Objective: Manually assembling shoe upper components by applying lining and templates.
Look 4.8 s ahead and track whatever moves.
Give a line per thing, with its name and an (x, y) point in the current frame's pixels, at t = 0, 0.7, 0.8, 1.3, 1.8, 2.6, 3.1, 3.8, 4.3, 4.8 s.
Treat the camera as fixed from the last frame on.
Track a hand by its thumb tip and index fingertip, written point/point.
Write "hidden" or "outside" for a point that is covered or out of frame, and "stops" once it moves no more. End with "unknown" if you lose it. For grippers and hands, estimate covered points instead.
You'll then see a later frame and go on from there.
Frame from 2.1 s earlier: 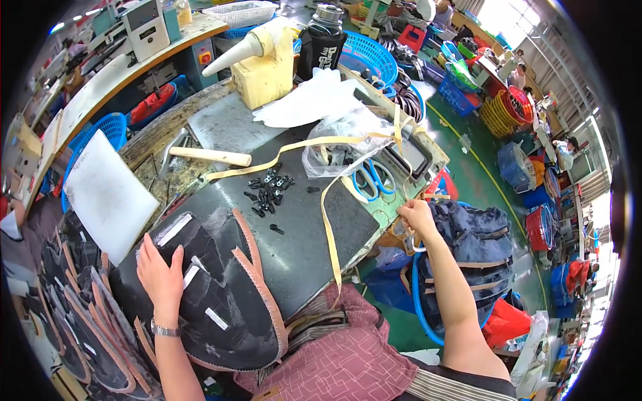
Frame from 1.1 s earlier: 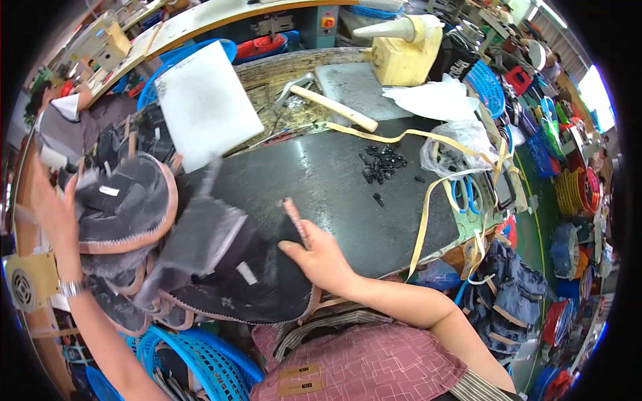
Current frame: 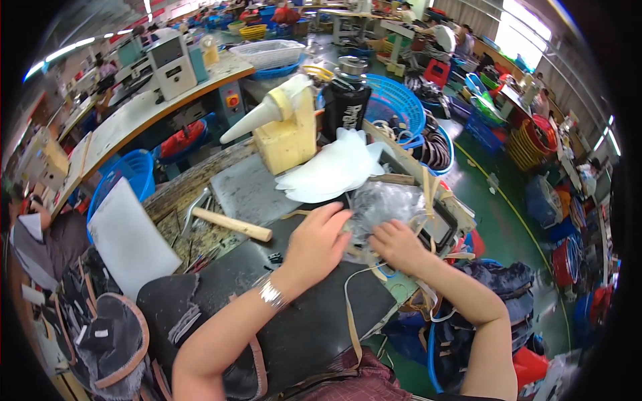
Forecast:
clear plastic bag: (383, 213) (391, 219) (393, 222) (367, 189) (300, 260) (292, 273) (281, 269) (266, 292) (285, 294) (265, 259)
long yellow strap: (299, 213) (379, 259) (393, 262) (398, 287) (352, 271) stops
left hand: (347, 240)/(348, 212) (368, 216)/(377, 193) (375, 232)/(391, 200) (349, 165)/(363, 159) (259, 270)/(268, 264) (282, 250)/(281, 239) (255, 224)/(255, 211) (262, 282)/(257, 247) (263, 284)/(268, 267) (208, 227)/(230, 222)
right hand: (382, 249)/(381, 243) (404, 242)/(396, 228) (401, 273)/(388, 258) (421, 292)/(401, 270) (338, 224)/(343, 216) (316, 238)/(317, 233) (308, 214)/(308, 209) (291, 256)/(278, 245) (308, 264)/(298, 260) (297, 215)/(285, 207)

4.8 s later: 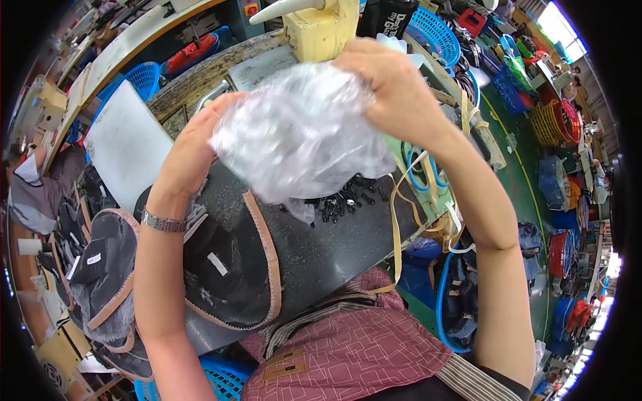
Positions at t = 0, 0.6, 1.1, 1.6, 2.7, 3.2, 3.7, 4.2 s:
black shoe upper with smooth gray lining: (226, 266) (226, 266) (226, 266) (226, 266) (226, 266) (226, 266) (226, 266) (244, 288)
clear plastic bag: (301, 135) (380, 75) (371, 77) (357, 76) (475, 237) hidden hidden hidden
left hand: (231, 97)/(256, 97) (300, 151)/(302, 146) (286, 152)/(294, 149) (274, 143)/(282, 143) (394, 274)/(402, 260) (255, 271)/(258, 253) (209, 274)/(192, 254) (231, 260)/(225, 243)
right hand: (347, 86)/(333, 75) (429, 43)/(411, 26) (401, 59)/(396, 53) (388, 44)/(377, 44) (473, 237)/(469, 233) (436, 219)/(436, 214) (477, 212)/(475, 204) (358, 68)/(356, 56)

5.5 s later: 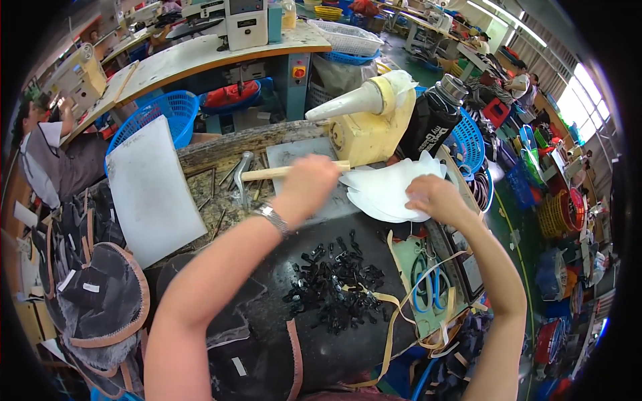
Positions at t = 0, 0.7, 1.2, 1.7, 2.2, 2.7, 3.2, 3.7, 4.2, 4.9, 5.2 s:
black shoe upper with smooth gray lining: (243, 356) (243, 356) (243, 356) (243, 356) (246, 358) (229, 397) (236, 385) (238, 378) (246, 377) (256, 383) (250, 376)
white crescent-shaped toe piece: hidden (391, 151) outside outside outside stops
left hand: (322, 177)/(321, 176) (361, 144)/(362, 147) (178, 360)/(163, 297) (228, 393)/(209, 361) (212, 357)/(178, 331) (206, 392)/(202, 378) (215, 378)/(208, 363) (218, 350)/(219, 334) (223, 345)/(222, 334) (222, 365)/(232, 352) (221, 362)/(233, 352)
right hand: (410, 205)/(411, 192) (403, 207)/(404, 202) (299, 336)/(295, 333) (285, 376)/(289, 372) (257, 329)/(256, 316) (261, 368)/(248, 352) (251, 359)/(238, 348) (255, 341)/(242, 331) (258, 343)/(241, 330) (293, 362)/(255, 348) (283, 363)/(276, 359)

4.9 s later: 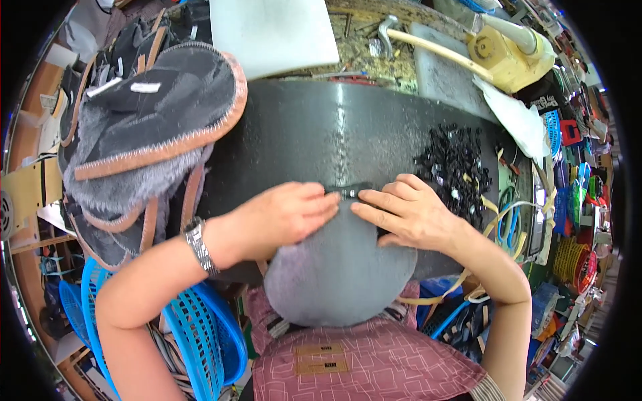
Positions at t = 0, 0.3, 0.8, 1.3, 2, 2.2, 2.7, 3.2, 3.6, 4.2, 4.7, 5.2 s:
black shoe upper with shaggy gray fur lining: (155, 112) (155, 112) (155, 112) (155, 112) (128, 138) (325, 257) (299, 203) (314, 203) (314, 203) (320, 202) (323, 252) (324, 226)
black shoe upper with smooth gray lining: (339, 261) (334, 252) (358, 259) (354, 257) (323, 33) stops
white crescent-shaped toe piece: hidden hidden hidden hidden hidden hidden (504, 126) (440, 163) (311, 249) stops
left hand: (306, 227)/(329, 210) (312, 221)/(328, 212) (353, 249)/(357, 208) (359, 276)/(374, 237) unknown
right hand: (388, 244)/(361, 211) (393, 238)/(380, 232) (419, 259)/(430, 212) (392, 300)/(381, 285) (397, 102)/(399, 72) (503, 101)/(503, 97) (508, 117)/(509, 97) (499, 178)/(500, 168) (358, 249)/(366, 258) (349, 157)/(372, 162) (378, 197)/(373, 182) (357, 214)/(353, 175)

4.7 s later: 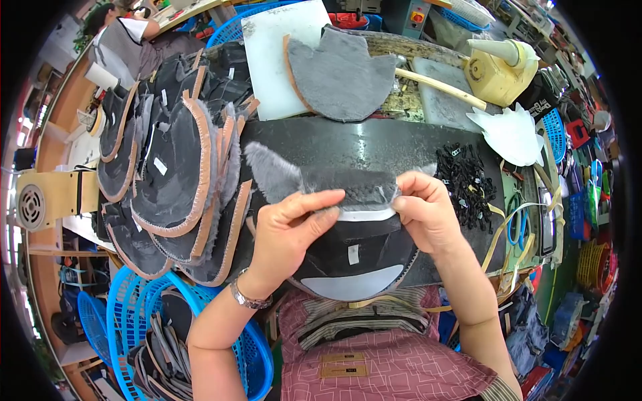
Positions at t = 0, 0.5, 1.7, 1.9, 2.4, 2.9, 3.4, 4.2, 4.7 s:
black shoe upper with shaggy gray fur lining: (353, 246) (353, 229) (351, 252) (350, 255) (352, 256) (347, 265) (344, 268) (341, 258) (340, 251)
left hand: (337, 217)/(341, 195) (317, 209)/(314, 180) (328, 207)/(336, 190) (330, 211)/(337, 195) (313, 228)/(332, 211) (345, 235)/(346, 208) (355, 215)/(358, 204) (360, 235)/(363, 197) (366, 272)/(368, 215)
right hand: (393, 201)/(388, 189) (378, 216)/(373, 187) (375, 209)/(369, 192) (372, 213)/(367, 199) (393, 236)/(377, 208) (406, 292)/(377, 294) (411, 308)/(393, 291) (379, 311)/(354, 295) (395, 260)/(388, 237)

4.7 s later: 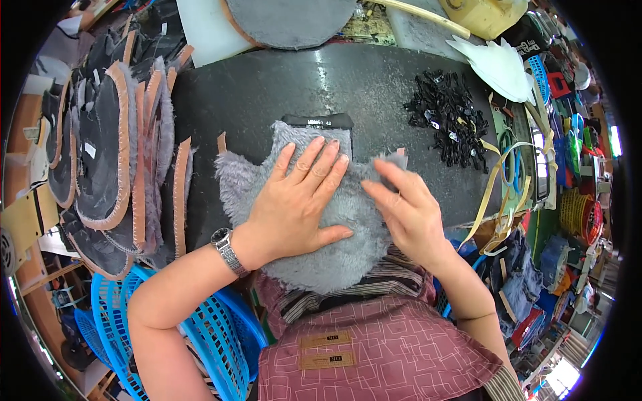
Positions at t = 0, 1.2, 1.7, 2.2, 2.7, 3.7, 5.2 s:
black shoe upper with shaggy gray fur lining: (311, 209) (315, 207) (312, 202) (311, 208) (309, 152) (264, 5) (264, 5)
black shoe upper with tan trim: (100, 152) (100, 152) (100, 152) (100, 152) (100, 152) (308, 199) (306, 168)
white crescent-shaped toe piece: hidden hidden hidden hidden hidden (490, 80) (323, 224)
left hand: (347, 230)/(342, 158) (346, 205)/(346, 158) (333, 185)/(338, 150) (336, 188)/(325, 144) (147, 100)/(122, 77) (237, 112)/(236, 89) (263, 131)/(237, 108)
right hand: (381, 211)/(370, 184) (373, 153)/(376, 136) (353, 148)/(364, 145) (365, 195)/(374, 187) (387, 184)/(381, 173) (487, 63)/(490, 50) (296, 119)/(324, 112)

